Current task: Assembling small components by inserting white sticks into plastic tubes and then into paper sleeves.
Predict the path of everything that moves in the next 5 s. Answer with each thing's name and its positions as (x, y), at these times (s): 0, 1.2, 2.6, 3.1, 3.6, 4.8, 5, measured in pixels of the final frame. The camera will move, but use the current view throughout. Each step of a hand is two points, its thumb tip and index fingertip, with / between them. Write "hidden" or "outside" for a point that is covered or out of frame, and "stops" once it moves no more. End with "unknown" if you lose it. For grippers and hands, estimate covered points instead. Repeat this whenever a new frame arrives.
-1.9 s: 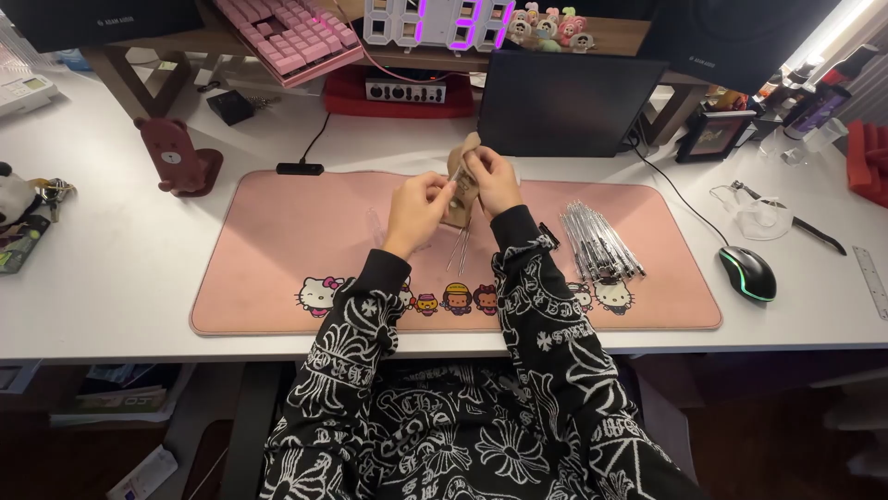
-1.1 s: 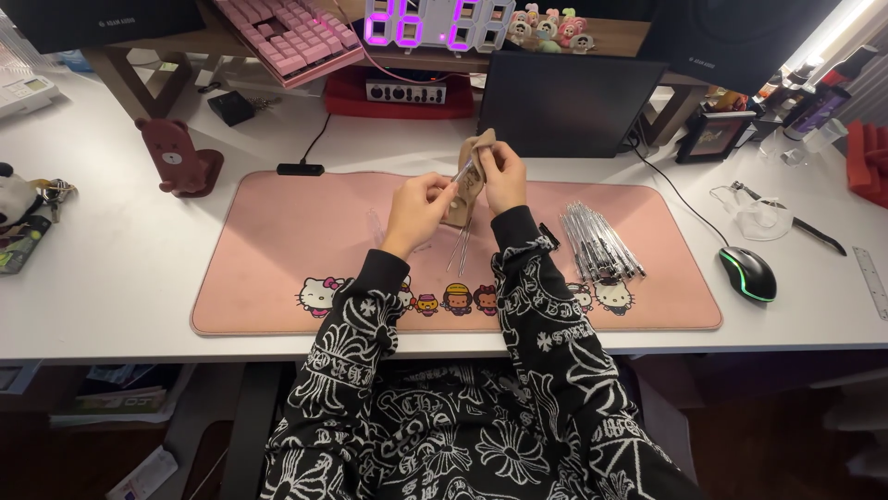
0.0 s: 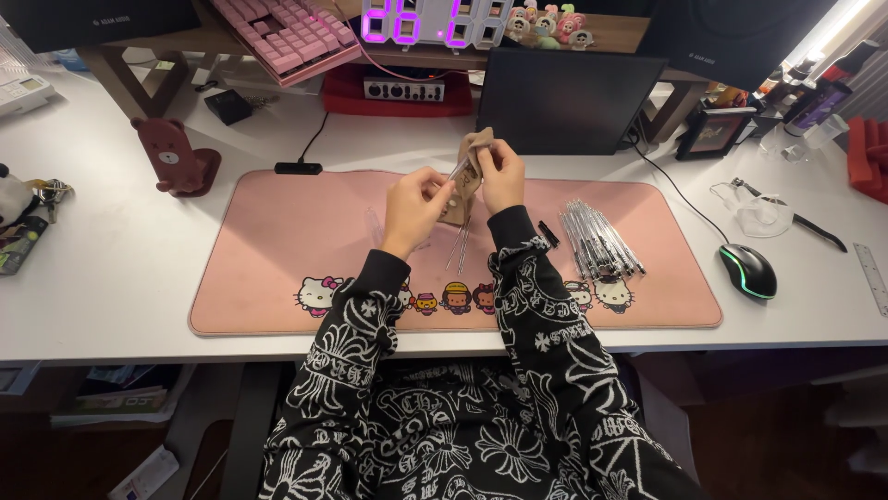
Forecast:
brown printed cloth: (466, 176) (457, 176) (476, 157) (438, 191) stops
clear plastic pen barrel: (459, 168) (450, 168) (430, 142) (426, 139) (385, 123) (390, 123) (400, 127)
left hand: (454, 186)/(450, 185) (451, 180)/(450, 186) (424, 159)/(435, 169) (419, 158)/(425, 160) (388, 144)/(400, 150) (389, 144)/(400, 150) (396, 147)/(403, 149)
right hand: (481, 144)/(475, 149) (465, 154)/(464, 145) (504, 138)/(498, 125) (439, 163)/(433, 157) (407, 256)/(404, 240) (402, 252)/(400, 241) (403, 242)/(400, 233)

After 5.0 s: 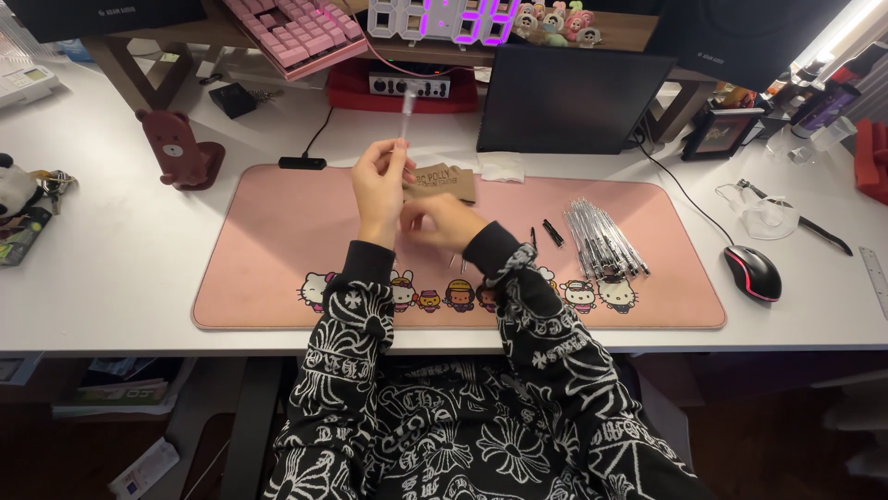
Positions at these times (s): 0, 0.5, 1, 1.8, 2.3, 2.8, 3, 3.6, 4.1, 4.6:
clear plastic pen barrel: (405, 122) (419, 134) (439, 148) (441, 151) (442, 152) (454, 158) (457, 159) (458, 161) (456, 165) (450, 182)
left hand: (401, 143)/(408, 145) (421, 146)/(411, 139) (438, 156)/(430, 145) (441, 161)/(432, 150) (444, 160)/(435, 150) (456, 167)/(449, 160) (457, 170)/(452, 164) (457, 174)/(453, 167) (459, 177)/(454, 172) (458, 184)/(456, 182)
right hand: (406, 238)/(403, 229) (458, 154)/(464, 149) (495, 132)/(496, 129) (490, 134)/(490, 133) (488, 135)/(486, 132) (491, 133)/(489, 131) (492, 133)/(490, 130) (491, 132)/(489, 131) (491, 133)/(489, 132) (474, 142)/(475, 141)

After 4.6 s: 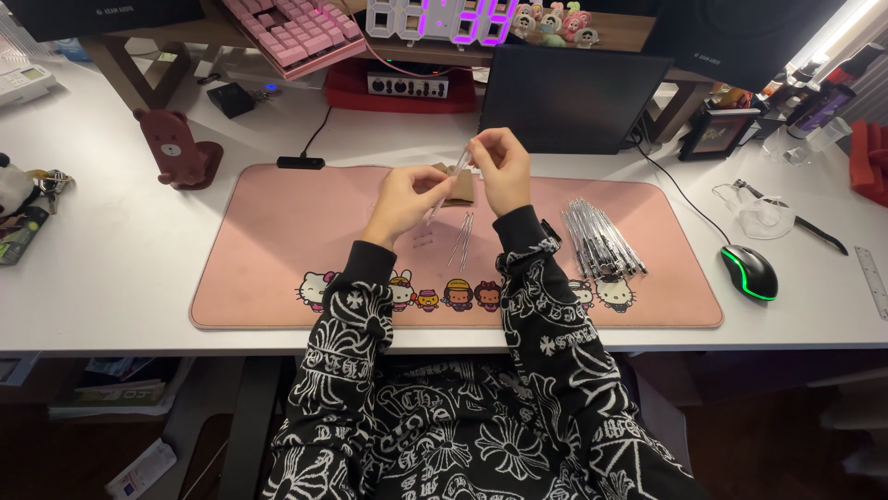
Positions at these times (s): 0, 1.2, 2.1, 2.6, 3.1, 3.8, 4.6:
clear plastic pen barrel: (448, 182) (331, 203) (330, 219) stops
thin white pen refill: (461, 239) (461, 239) (461, 239) (461, 239) (462, 222) (452, 210) (430, 174)
left hand: (456, 184)/(454, 181) (337, 197)/(326, 210) (450, 234)/(448, 232) (454, 235)/(450, 231) (454, 234)/(447, 234) (449, 220)/(443, 218) (433, 193)/(432, 189)
right hand: (472, 142)/(474, 141) (458, 224)/(456, 218) (465, 180)/(465, 177) (466, 177)/(465, 176) (470, 173)/(469, 173) (479, 150)/(482, 157) (434, 163)/(435, 174)

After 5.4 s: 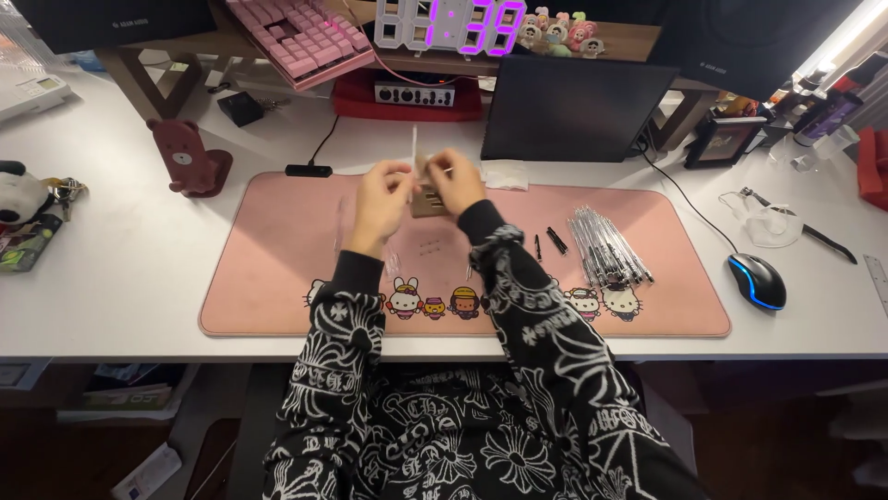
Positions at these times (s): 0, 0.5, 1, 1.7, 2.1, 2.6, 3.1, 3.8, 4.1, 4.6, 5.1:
brown printed cloth: (429, 189) (457, 171) (462, 169) (464, 173) (466, 172) (465, 172) (469, 174) (471, 179) (467, 178) (461, 171) (471, 171)
thin white pen refill: (415, 160) (455, 157) (463, 166) (462, 174) (461, 178) (460, 179) (461, 189) (452, 181) (432, 154) (453, 195) (461, 160)
left hand: (414, 179)/(412, 171) (453, 177)/(453, 170) (459, 184)/(459, 182) (458, 191)/(458, 187) (458, 190)/(459, 189) (459, 188)/(462, 191) (464, 191)/(464, 184) (463, 181)/(474, 166) (445, 159)/(449, 165) (465, 178)/(464, 195) (455, 183)/(457, 183)
right hand: (429, 166)/(429, 161) (452, 160)/(451, 151) (463, 157)/(462, 171) (464, 158)/(461, 171) (471, 156)/(467, 166) (470, 158)/(466, 169) (477, 156)/(468, 162) (481, 154)/(472, 154) (483, 153)/(475, 156) (460, 165)/(456, 170) (480, 150)/(473, 151)

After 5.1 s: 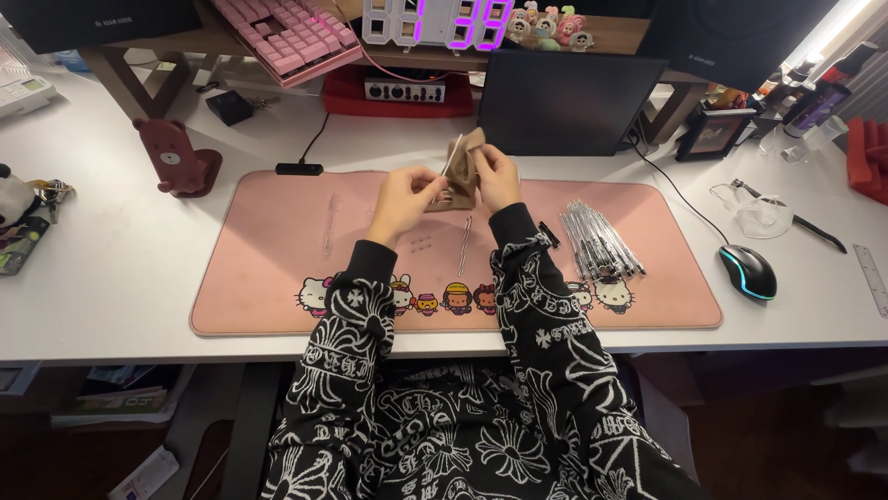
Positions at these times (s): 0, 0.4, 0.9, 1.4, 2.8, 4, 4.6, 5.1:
brown printed cloth: (462, 169) (448, 172) (457, 172) (470, 168) (473, 167) (439, 192) stops
clear plastic pen barrel: (329, 225) (329, 225) (329, 225) (329, 225) (329, 225) hidden (341, 199) (416, 186)
thin white pen refill: (451, 158) (449, 166) (452, 177) (454, 163) (456, 165) (458, 168) (464, 166) (487, 153)
left hand: (446, 181)/(448, 181) (450, 181)/(451, 179) (455, 185)/(455, 186) (448, 184)/(450, 186) (447, 188)/(450, 188) (350, 183)/(339, 185) (336, 205)/(331, 211) (429, 192)/(423, 180)
right hand: (471, 148)/(464, 150) (447, 166)/(444, 172) (461, 156)/(460, 165) (491, 144)/(484, 145) (494, 142)/(490, 140) (473, 146)/(468, 140) (485, 143)/(481, 136) (505, 139)/(512, 126)

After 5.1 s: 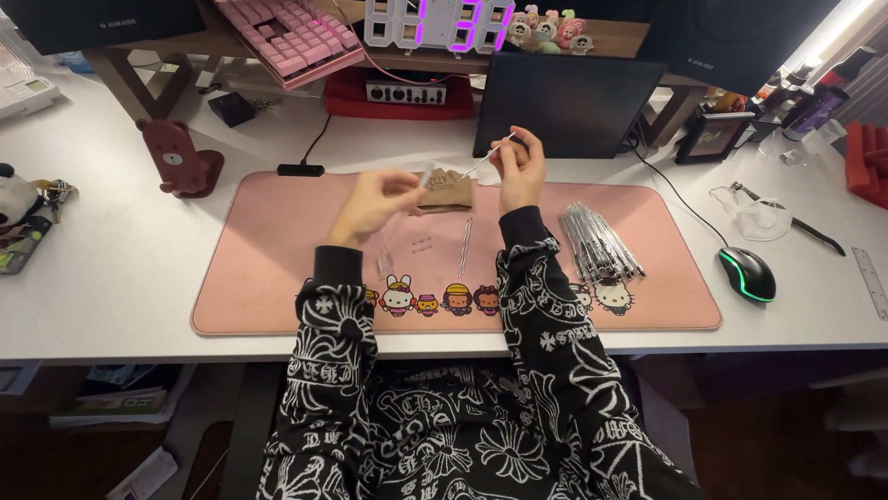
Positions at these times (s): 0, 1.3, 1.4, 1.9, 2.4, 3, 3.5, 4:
clear plastic pen barrel: (416, 187) (429, 207) (429, 207) (427, 205) (422, 202) (418, 201) (413, 202) (373, 190)
thin white pen refill: (487, 156) (464, 161) (462, 161) (452, 168) (441, 171) hidden hidden hidden
left hand: (430, 194)/(423, 181) (440, 210)/(441, 197) (440, 209)/(441, 196) (438, 207)/(438, 193) (439, 200)/(435, 189) (438, 194)/(432, 183) (433, 185)/(427, 183) (388, 173)/(379, 174)
right hand: (505, 141)/(512, 128) (473, 148)/(476, 136) (470, 149)/(473, 137) (459, 155)/(459, 148) (446, 164)/(444, 160) (441, 165)/(435, 157) (434, 170)/(429, 157) (461, 157)/(453, 153)

